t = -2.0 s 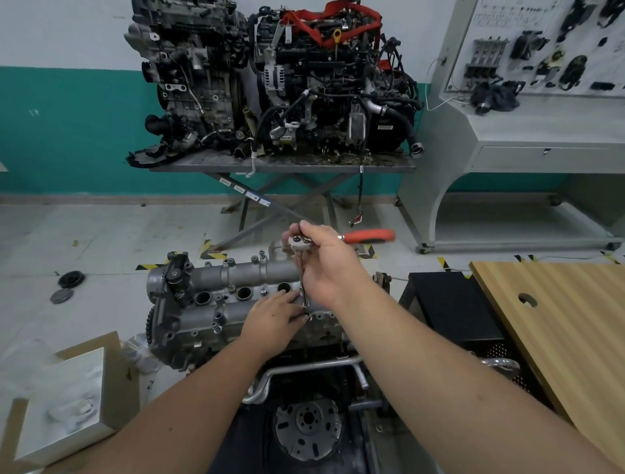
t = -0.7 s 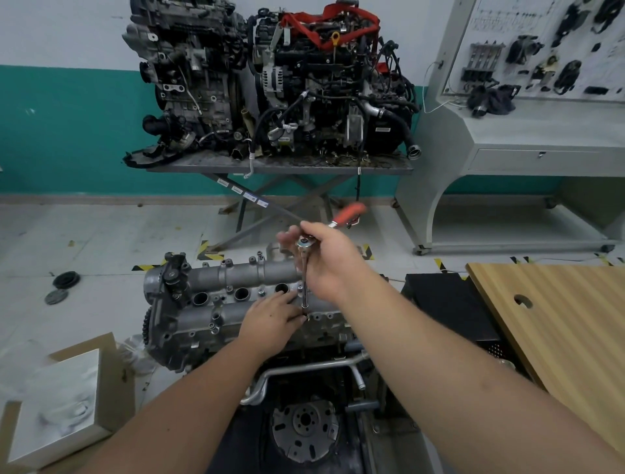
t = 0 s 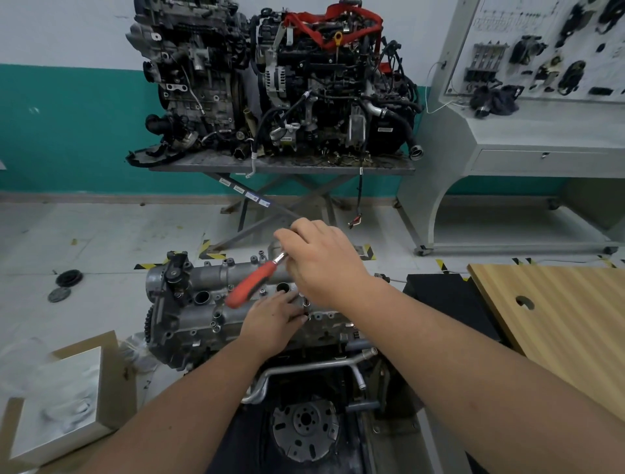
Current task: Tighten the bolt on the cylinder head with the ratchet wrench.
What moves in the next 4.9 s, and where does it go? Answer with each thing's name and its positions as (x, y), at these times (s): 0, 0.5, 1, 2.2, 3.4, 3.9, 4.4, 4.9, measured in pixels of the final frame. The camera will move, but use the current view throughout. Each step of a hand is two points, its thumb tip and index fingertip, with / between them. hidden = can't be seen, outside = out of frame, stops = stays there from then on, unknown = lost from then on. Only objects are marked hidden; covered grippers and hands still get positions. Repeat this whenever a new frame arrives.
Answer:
red-handled ratchet wrench: (268, 269) (295, 216) (290, 276) (310, 273) (295, 217) (301, 275) (267, 243) (365, 244)
right hand: (288, 252)/(282, 234) (298, 231)/(293, 244) (285, 248)/(279, 244) (288, 242)/(282, 230) (297, 232)/(291, 238) (293, 247)/(287, 240) (286, 237)/(289, 239) (320, 221)/(317, 226)

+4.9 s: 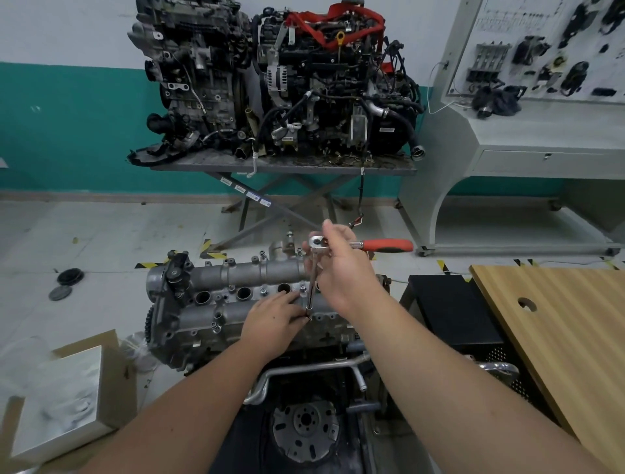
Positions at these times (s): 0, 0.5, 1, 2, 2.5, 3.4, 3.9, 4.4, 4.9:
red-handled ratchet wrench: (367, 245) (276, 264) (268, 239) (269, 267) (293, 219) (260, 276) (263, 238) (348, 242) (337, 227)
right hand: (322, 221)/(318, 227) (289, 256)/(291, 236) (284, 236)/(296, 248) (282, 260)/(278, 226) (300, 232)/(297, 247) (281, 260)/(277, 236) (280, 237)/(288, 240) (307, 222)/(303, 216) (305, 224)/(300, 233)

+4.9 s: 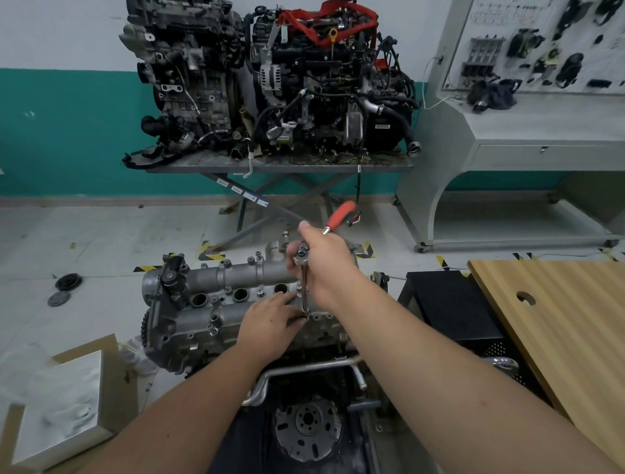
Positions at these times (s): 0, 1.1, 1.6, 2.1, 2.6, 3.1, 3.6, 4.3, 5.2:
red-handled ratchet wrench: (331, 226) (290, 220) (278, 222) (275, 226) (267, 237) (343, 226) (317, 286) (251, 252) (348, 271)
left hand: (304, 316)/(305, 313) (304, 316)/(304, 312) (305, 316)/(305, 313) (305, 316)/(305, 313) (306, 317)/(304, 316) (306, 317)/(304, 313) (301, 318)/(302, 313) (268, 245)/(279, 247) (340, 262)/(316, 259)
right hand: (299, 224)/(294, 233) (282, 240)/(281, 244) (267, 234)/(273, 244) (290, 243)/(266, 243) (293, 254)/(264, 257) (294, 237)/(316, 238) (287, 243)/(283, 233) (276, 248)/(288, 245) (299, 293)/(299, 287)

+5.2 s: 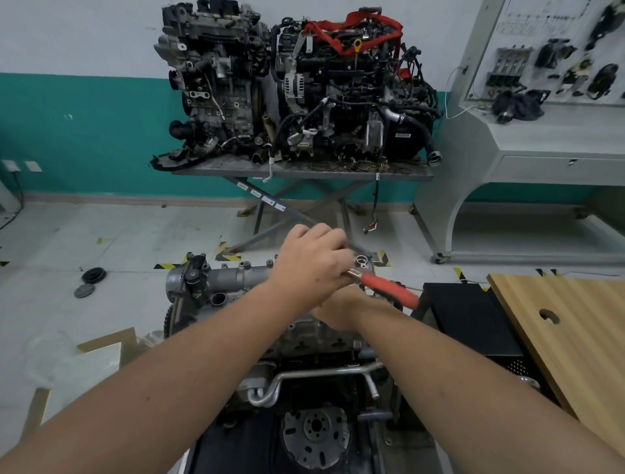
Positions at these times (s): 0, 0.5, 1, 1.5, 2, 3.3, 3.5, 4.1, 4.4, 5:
red-handled ratchet wrench: (366, 279) (274, 244) (341, 232) (352, 281) (285, 233) (298, 225) (310, 223) (323, 221) (365, 269) (273, 239)
left hand: (359, 269)/(335, 265) (303, 229)/(328, 247) (338, 248)/(328, 262) (360, 259)/(333, 251) (312, 229)/(328, 244) (315, 230)/(325, 243) (322, 230)/(331, 245) (328, 245)/(330, 254) (363, 264)/(340, 264) (300, 227)/(316, 238)
right hand: (316, 297)/(316, 291) (311, 307)/(321, 310) (311, 308)/(320, 308) (317, 292)/(309, 274) (310, 305)/(320, 304) (314, 308)/(324, 310) (314, 307)/(327, 312) (314, 306)/(329, 310) (313, 303)/(316, 296) (315, 302)/(323, 306)

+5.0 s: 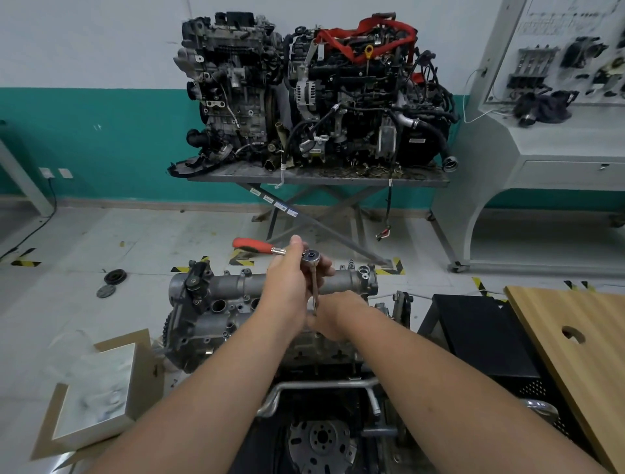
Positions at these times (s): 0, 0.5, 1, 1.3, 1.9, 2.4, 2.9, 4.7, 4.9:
red-handled ratchet wrench: (269, 248) (268, 249) (321, 231) (358, 252) (267, 275) (278, 241) (362, 268) (297, 286) (268, 248)
left hand: (294, 237)/(310, 249) (297, 259)/(306, 256) (317, 248)/(327, 255) (346, 257)/(323, 266) (292, 242)/(329, 256) (303, 240)/(316, 256) (351, 264)/(329, 267) (308, 233)/(326, 240) (295, 233)/(313, 242)

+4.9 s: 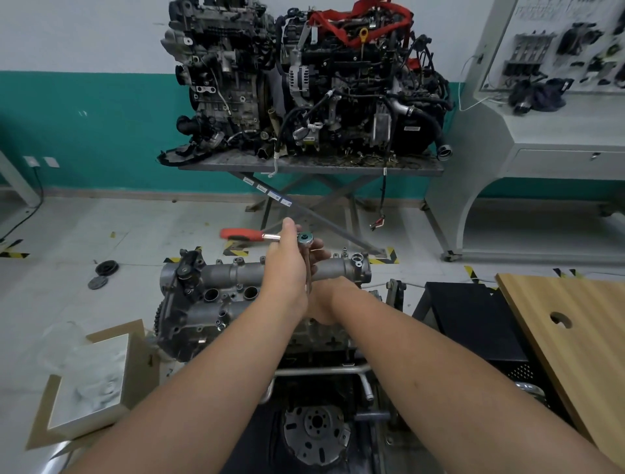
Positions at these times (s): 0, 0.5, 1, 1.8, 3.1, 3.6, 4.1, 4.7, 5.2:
red-handled ratchet wrench: (260, 236) (275, 223) (348, 249) (261, 234) (264, 230) (308, 215) (270, 273) (271, 224) (322, 271)
left hand: (287, 220)/(306, 229) (288, 226)/(303, 237) (336, 248)/(314, 255) (282, 225)/(304, 241) (289, 226)/(308, 242) (305, 233)/(307, 246) (280, 228)/(313, 232) (295, 240)/(301, 245) (339, 253)/(312, 251)
right hand: (308, 301)/(317, 306) (306, 306)/(314, 304) (305, 304)/(316, 299) (301, 304)/(314, 296) (301, 304)/(314, 299) (305, 305)/(316, 307) (309, 308)/(310, 314) (305, 305)/(311, 304) (299, 292)/(297, 276)

